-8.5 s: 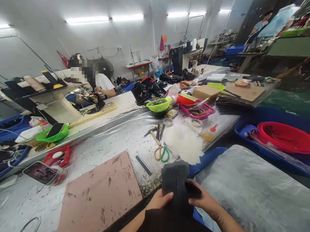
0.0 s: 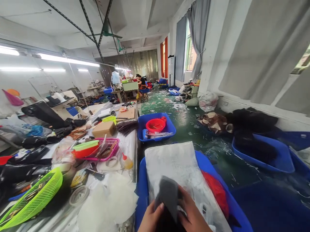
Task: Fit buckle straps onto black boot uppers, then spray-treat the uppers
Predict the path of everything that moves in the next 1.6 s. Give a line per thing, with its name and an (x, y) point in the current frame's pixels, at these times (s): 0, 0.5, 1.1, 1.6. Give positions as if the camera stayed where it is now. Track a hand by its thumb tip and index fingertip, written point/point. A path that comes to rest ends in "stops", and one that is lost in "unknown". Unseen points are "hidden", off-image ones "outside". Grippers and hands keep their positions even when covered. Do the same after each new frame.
black boot upper: (168, 203) (240, 212) outside outside
left hand: (163, 205)/(166, 198) (229, 205)/(222, 203) (283, 201)/(275, 203) (239, 165)/(228, 171)

